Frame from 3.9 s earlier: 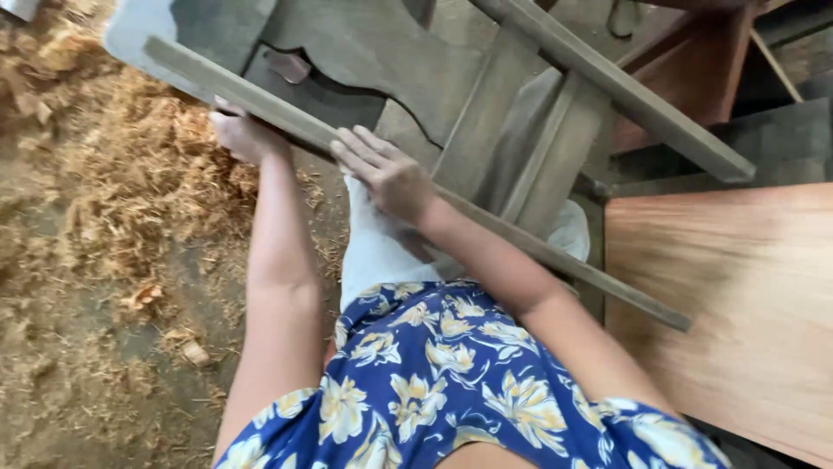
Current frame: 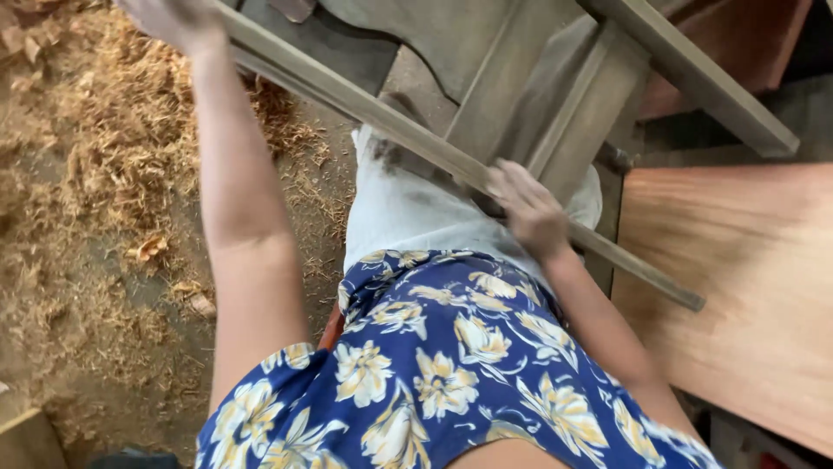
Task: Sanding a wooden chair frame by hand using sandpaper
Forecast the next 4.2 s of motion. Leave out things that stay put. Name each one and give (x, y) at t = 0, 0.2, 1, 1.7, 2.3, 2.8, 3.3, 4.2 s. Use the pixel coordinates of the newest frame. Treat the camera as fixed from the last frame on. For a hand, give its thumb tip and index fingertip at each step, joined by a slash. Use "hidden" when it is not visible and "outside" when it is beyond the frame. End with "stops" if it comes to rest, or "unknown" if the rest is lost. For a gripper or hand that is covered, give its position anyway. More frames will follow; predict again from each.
wooden chair back frame: hidden (471, 32) (474, 31) (466, 19) (456, 19) (479, 37) (469, 40) (440, 42)
folded piece of sandpaper: (500, 189) (567, 220) (397, 88) outside outside (271, 16) (275, 22) (310, 73)
right hand: (498, 192)/(491, 170) (571, 227)/(564, 202) (424, 94)/(410, 80) (421, 122)/(422, 85) (424, 129)/(426, 90) (433, 139)/(435, 101) (434, 134)/(432, 96) (429, 141)/(421, 110)

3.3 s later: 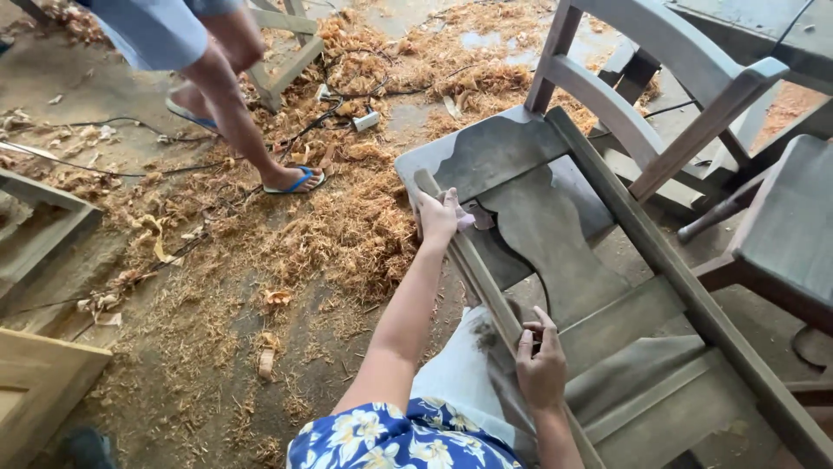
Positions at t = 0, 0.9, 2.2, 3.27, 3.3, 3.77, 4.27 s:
wooden chair back frame: (583, 289) (561, 280) (569, 282) (582, 289) (584, 290) (582, 284) (589, 285)
folded piece of sandpaper: (461, 219) (464, 253) (471, 257) (473, 274) (471, 263) (477, 255) (513, 322)
left hand: (452, 195)/(423, 187) (457, 229)/(411, 214) (456, 230)/(415, 218) (464, 245)/(418, 223) (460, 232)/(415, 211) (470, 224)/(424, 205) (514, 296)/(473, 262)
right hand: (528, 336)/(539, 310) (521, 339)/(526, 315) (517, 338)/(514, 319) (524, 342)/(517, 329) (525, 340)/(518, 327) (528, 331)/(520, 319) (548, 323)/(554, 302)

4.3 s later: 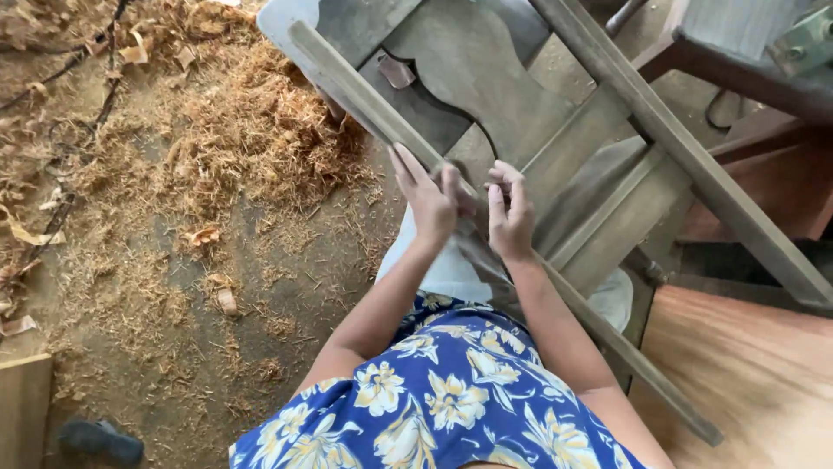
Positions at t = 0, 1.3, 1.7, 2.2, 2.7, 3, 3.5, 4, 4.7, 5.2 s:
wooden chair back frame: (531, 130) (514, 154) (521, 152) (524, 143) (523, 132) (529, 142) (530, 140) (531, 128) (525, 131) (493, 118)
folded piece of sandpaper: (461, 195) hidden (522, 264) (453, 198) (448, 174) (512, 250) (523, 263) (451, 183) (456, 196) (556, 279)
left hand: (454, 167)/(400, 143) (305, 42)/(306, 49) (347, 13)/(323, 24) (341, 15)/(325, 23) (344, 15)/(322, 22) (357, 22)/(331, 25) (355, 26)/(333, 26) (347, 21)/(326, 20) (360, 28)/(331, 9) (498, 191)/(490, 157)
right hand: (496, 186)/(498, 161) (404, 158)/(403, 153) (525, 281)/(524, 257) (452, 204)/(442, 185) (444, 188)/(446, 156) (500, 259)/(503, 230) (518, 273)/(515, 246) (447, 204)/(449, 167) (453, 223)/(460, 181) (548, 294)/(557, 267)

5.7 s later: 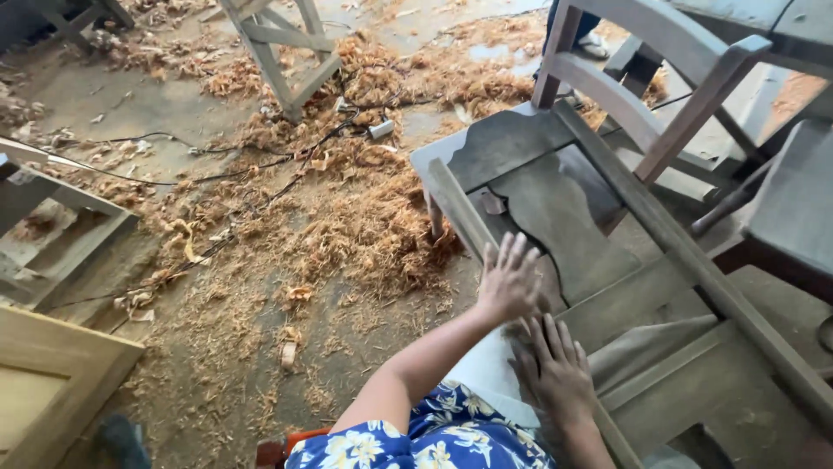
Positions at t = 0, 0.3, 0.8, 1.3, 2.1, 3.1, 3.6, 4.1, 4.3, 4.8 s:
wooden chair back frame: (601, 267) (592, 262) (597, 257) (595, 268) (607, 262) (611, 277) (604, 263) (612, 267) (625, 265) (582, 275)
folded piece of sandpaper: (538, 326) (559, 361) (543, 330) (534, 316) (519, 290) (559, 359) (476, 214) (573, 345) (569, 333) (554, 388)
left hand: (540, 276)/(533, 248) (506, 230)/(490, 203) (531, 258)/(516, 238) (551, 307)/(543, 293) (485, 201)/(479, 187) (443, 153)/(437, 156) (432, 151)/(449, 151) (440, 142)/(453, 154) (448, 138)/(453, 149) (515, 223)/(503, 212)
right hand: (519, 361)/(536, 322) (556, 388)/(558, 353) (533, 353)/(546, 321) (522, 345)/(539, 313) (514, 314)/(516, 284) (550, 378)/(552, 345) (468, 234)/(469, 208) (555, 361)/(560, 328) (545, 352)/(558, 317) (542, 403)/(554, 366)

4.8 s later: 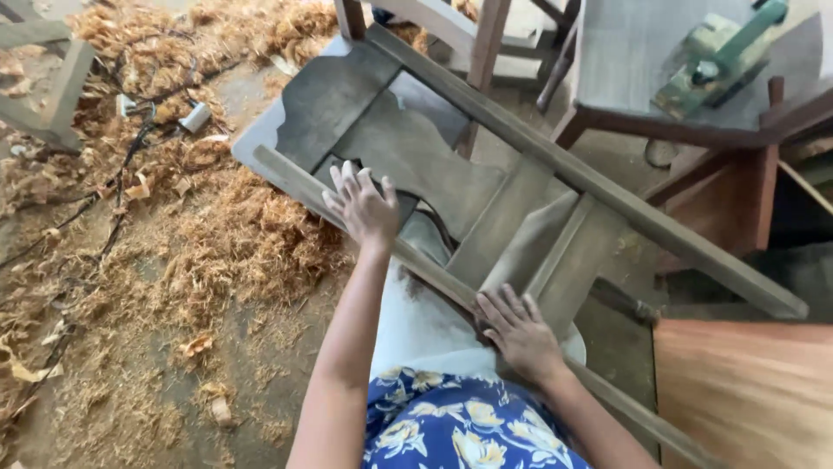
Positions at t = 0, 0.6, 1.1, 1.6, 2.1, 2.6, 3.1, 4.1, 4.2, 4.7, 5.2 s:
wooden chair back frame: (466, 195) (465, 170) (468, 171) (461, 166) (467, 180) (466, 170) (459, 176) (464, 171) stops
folded piece of sandpaper: (487, 313) (435, 254) (704, 413) (456, 272) (666, 408) (535, 339) (596, 269) hidden hidden hidden hidden
left hand: (382, 174)/(364, 168) (384, 154)/(382, 157) (565, 327)/(584, 280) (385, 148)/(348, 128) (361, 133)/(330, 123) (351, 141)/(330, 136) (348, 144)/(330, 142) (352, 143)/(332, 148) stops
right hand: (483, 330)/(478, 294) (437, 280)/(431, 247) (699, 418)/(700, 394) (459, 283)/(454, 262) (680, 417)/(671, 396) (557, 360)/(554, 335) (591, 273)/(597, 256) (575, 208)/(592, 191) (570, 214)/(587, 197) (572, 206)/(586, 191) (579, 203)/(591, 186)

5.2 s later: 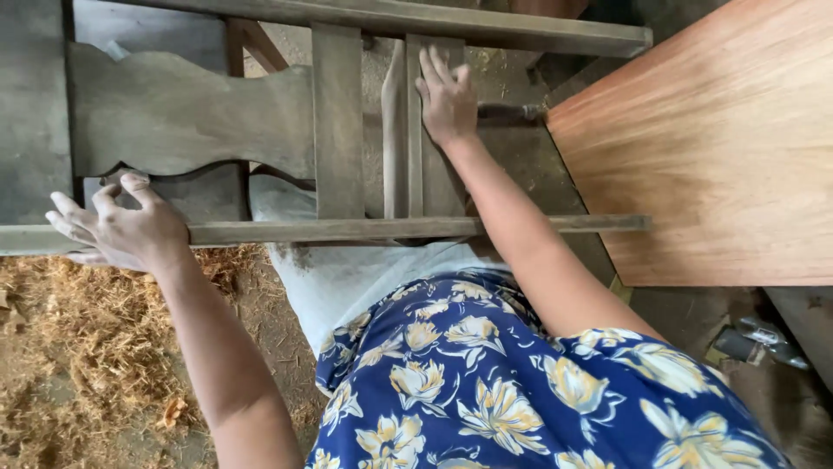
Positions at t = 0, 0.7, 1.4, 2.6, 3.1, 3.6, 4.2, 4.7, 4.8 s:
wooden chair back frame: (284, 121) (293, 131) (303, 118) (284, 129) (287, 128) (287, 135) (286, 129) stops
left hand: (126, 176)/(125, 193) (142, 173)/(136, 188) (159, 169)/(146, 177) (268, 173)/(256, 169) (266, 175)/(256, 175) (266, 181)/(249, 176) (263, 179)/(248, 177) stops
right hand: (420, 83)/(422, 57) (443, 165)/(441, 136) (439, 128)/(430, 93) (420, 92)/(415, 57) (403, 85)/(398, 60) (411, 85)/(409, 61) (415, 116)/(408, 88) (430, 94)/(419, 66) (443, 140)/(432, 112)

